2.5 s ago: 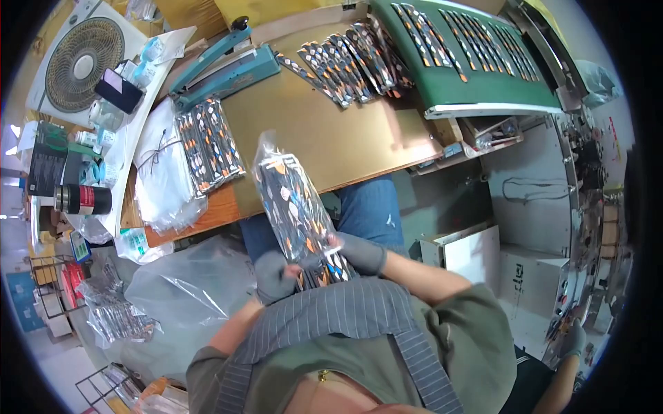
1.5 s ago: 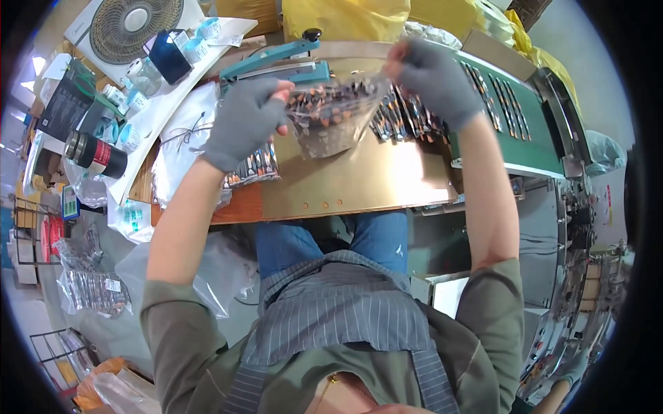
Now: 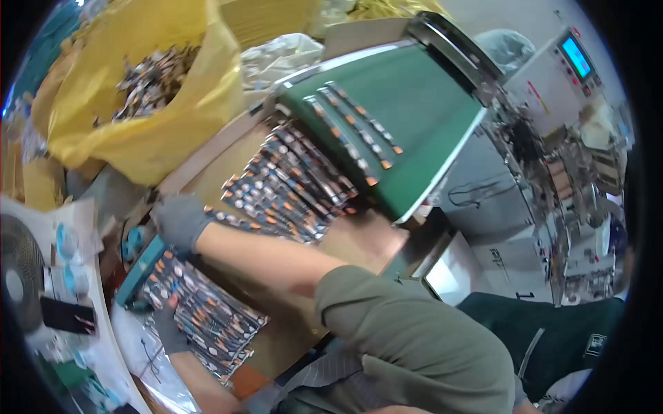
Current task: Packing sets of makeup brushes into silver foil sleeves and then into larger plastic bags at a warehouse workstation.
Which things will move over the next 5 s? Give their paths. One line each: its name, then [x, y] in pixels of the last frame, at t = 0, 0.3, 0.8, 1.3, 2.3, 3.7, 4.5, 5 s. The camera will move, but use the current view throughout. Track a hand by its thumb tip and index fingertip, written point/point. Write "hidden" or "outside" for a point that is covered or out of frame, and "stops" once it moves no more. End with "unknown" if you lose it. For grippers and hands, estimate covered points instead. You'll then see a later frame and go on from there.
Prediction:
clear bag filled with patterned sleeves: [207, 305] [210, 322] hidden hidden hidden [209, 317] stops
teal heat sealer arm: [142, 269] [141, 245] stops
small bunch of patterned sleeves: hidden hidden [470, 59] [470, 59] [470, 59] [426, 77] [299, 387] [216, 402]
left hand: [171, 298]/[167, 288] [170, 299]/[157, 294] [419, 114]/[392, 103] [399, 108]/[368, 113] [409, 93]/[381, 102] [415, 92]/[380, 99] [280, 354]/[272, 334] [187, 407]/[175, 403]
right hand: [160, 220]/[162, 216] [286, 215]/[292, 171] unknown

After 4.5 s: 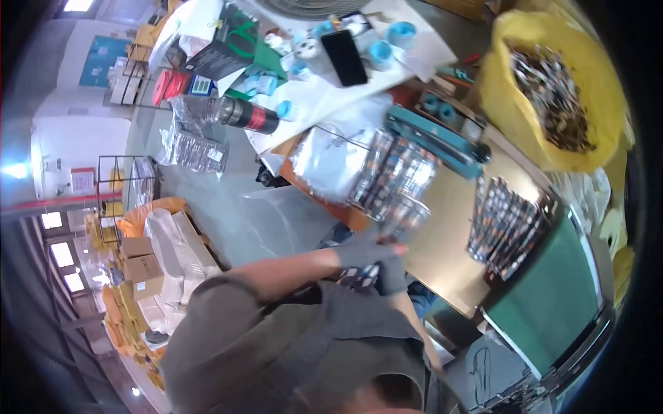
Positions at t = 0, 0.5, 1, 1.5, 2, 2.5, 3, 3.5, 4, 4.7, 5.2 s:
small bunch of patterned sleeves: [371, 264] [314, 193] [284, 155] [286, 151] [288, 146] stops
single patterned sleeve: hidden hidden hidden [491, 202] [437, 288] [432, 312] [431, 276] hidden hidden hidden hidden
batch of black patterned sleeves: [506, 228] [506, 228] [506, 228] [506, 228] [506, 228] [506, 228] [506, 228] [506, 228] [500, 215] [425, 206] [403, 186]
left hand: [403, 253]/[406, 238] [284, 164]/[282, 154] [294, 123]/[291, 113] [322, 181]/[324, 166] [417, 284]/[412, 289] [424, 310]/[411, 317] [428, 282]/[424, 279] [524, 171]/[516, 160] [469, 203]/[461, 199] [423, 213]/[426, 192] [404, 212]/[403, 204]
right hand: [377, 249]/[376, 238] [286, 144]/[282, 145] [434, 210]/[438, 208] [478, 227]/[485, 228] [454, 296]/[453, 289] [469, 322]/[464, 313] outside [497, 379]/[506, 382] [522, 208]/[545, 218] [432, 203]/[436, 195] [421, 191]/[425, 191]

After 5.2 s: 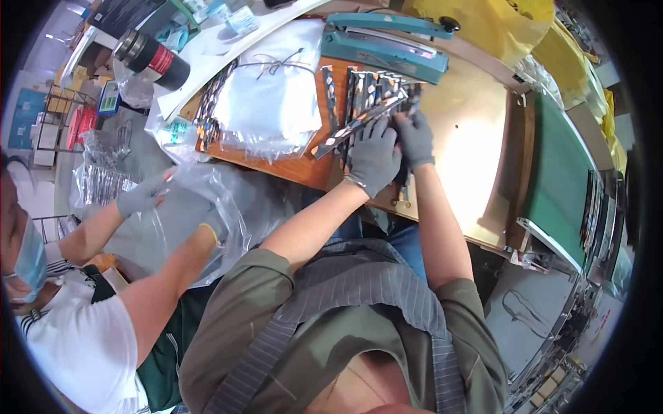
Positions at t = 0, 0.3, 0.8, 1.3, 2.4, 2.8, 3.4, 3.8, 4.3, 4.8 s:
batch of black patterned sleeves: [375, 114] [378, 128] [375, 129] [374, 129] [375, 128] [373, 127] [375, 128] [370, 128] [370, 123] [366, 112]
left hand: [390, 139]/[386, 128] [338, 113]/[332, 109] [337, 126]/[325, 130] [323, 109]/[308, 121] [324, 145]/[317, 154] [319, 139]/[313, 150] [339, 124]/[328, 121] [318, 124]/[318, 131] [361, 105]/[336, 106] [374, 138]/[355, 109]
right hand: [399, 113]/[401, 119] [427, 115]/[417, 124] [435, 119]/[420, 120] [438, 120]/[421, 119] [437, 122]/[423, 120] [437, 123]/[423, 120] [432, 123]/[421, 119] [433, 127]/[421, 123] [394, 107]/[398, 111] [368, 107]/[381, 106]

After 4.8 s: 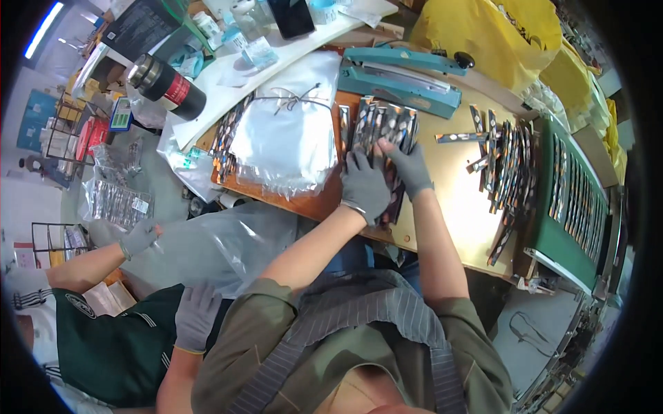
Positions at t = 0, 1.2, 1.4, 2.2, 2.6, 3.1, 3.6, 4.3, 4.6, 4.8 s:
batch of black patterned sleeves: [381, 150] [367, 165] [377, 167] [384, 170] [369, 167] [366, 160] stops
bundle of black patterned sleeves: [508, 166] [508, 166] [508, 166] [508, 166] [508, 166] [501, 165] [490, 165] [486, 148] [486, 184] [462, 242]
left hand: [388, 175]/[370, 147] [354, 147]/[354, 146] [355, 157]/[354, 158] [351, 142]/[329, 127] [369, 140]/[343, 114] [484, 152]/[463, 139] [481, 145]/[467, 142] [501, 163]/[486, 135] [484, 219]/[489, 153] [475, 257]/[488, 223]
right hand: [383, 145]/[395, 141] [393, 139]/[418, 127] [398, 105]/[396, 105] [421, 119]/[442, 121] [415, 160]/[427, 150] [479, 272]/[484, 269] [514, 145]/[532, 151] [506, 158]/[504, 139] [502, 208]/[521, 157] [493, 218]/[501, 173]

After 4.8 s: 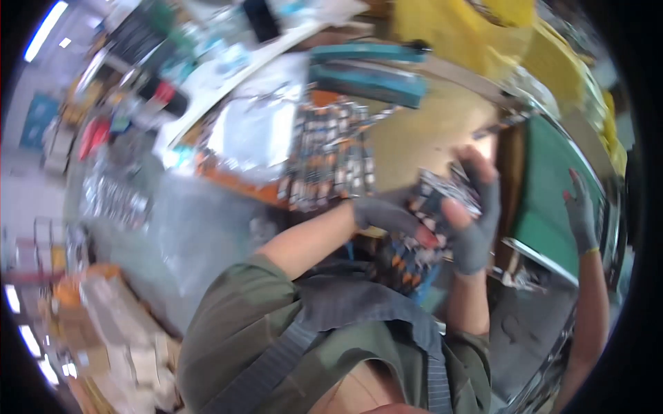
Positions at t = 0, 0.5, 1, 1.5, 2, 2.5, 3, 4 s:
teal heat sealer arm: [367, 52] [367, 52] [367, 52] [367, 52] [367, 52] [367, 52] [367, 52] [350, 64]
bundle of black patterned sleeves: [427, 228] [360, 248] [387, 251] [395, 252] [461, 166] [449, 185] [408, 156] [348, 134]
clear plastic bag: hidden [252, 132] [356, 175] [398, 234] [461, 181] [452, 190] [407, 153] [349, 131]
left hand: [430, 239]/[448, 204] [234, 139]/[233, 138] [331, 151]/[338, 155] [373, 284]/[354, 278] [429, 138]/[419, 138] [447, 140]/[446, 131] [415, 179]/[415, 128] [348, 101]/[345, 101]
right hand: [440, 193]/[454, 149] [364, 188]/[353, 191] [413, 195]/[396, 176] [410, 277]/[388, 257] [528, 174]/[528, 171] [519, 184]/[520, 180] [459, 99]/[461, 96] [403, 58]/[410, 61]

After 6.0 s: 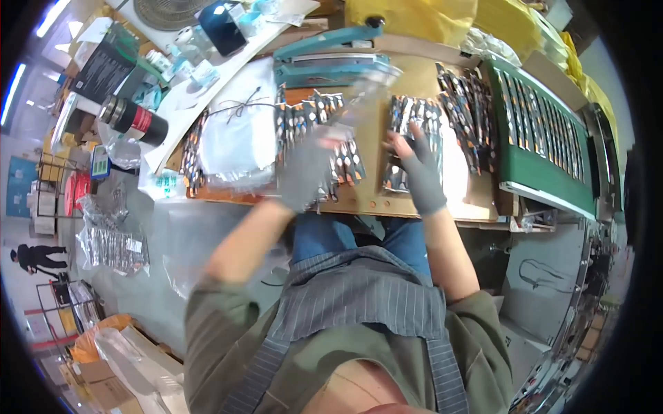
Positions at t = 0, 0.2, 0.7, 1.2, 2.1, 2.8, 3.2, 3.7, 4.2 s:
bundle of black patterned sleeves: [412, 145] [416, 148] [416, 148] [416, 146] [376, 123] stops
clear plastic bag: [412, 145] [416, 148] [416, 148] [416, 146] [376, 123] stops
bundle of black patterned sleeves: [468, 116] [468, 113] [463, 111] [473, 121] [440, 125] [448, 200] [386, 231] [370, 235] [412, 256]
clear plastic bag: hidden hidden hidden hidden hidden hidden [246, 134] [319, 143] [424, 161]
left hand: [326, 157]/[323, 139] [324, 140]/[312, 135] [339, 133]/[332, 133] [432, 193]/[430, 181] [451, 110]/[435, 113] [450, 203]/[457, 185] [242, 148]/[234, 143] [321, 149]/[326, 162] [428, 213]/[407, 212]
right hand: [410, 142]/[408, 136] [451, 111]/[456, 110] [444, 97]/[453, 86] [552, 132]/[558, 143] [449, 114]/[441, 114] [466, 166]/[469, 119] [397, 157]/[394, 168] [369, 167]/[355, 157] [460, 180]/[430, 164]

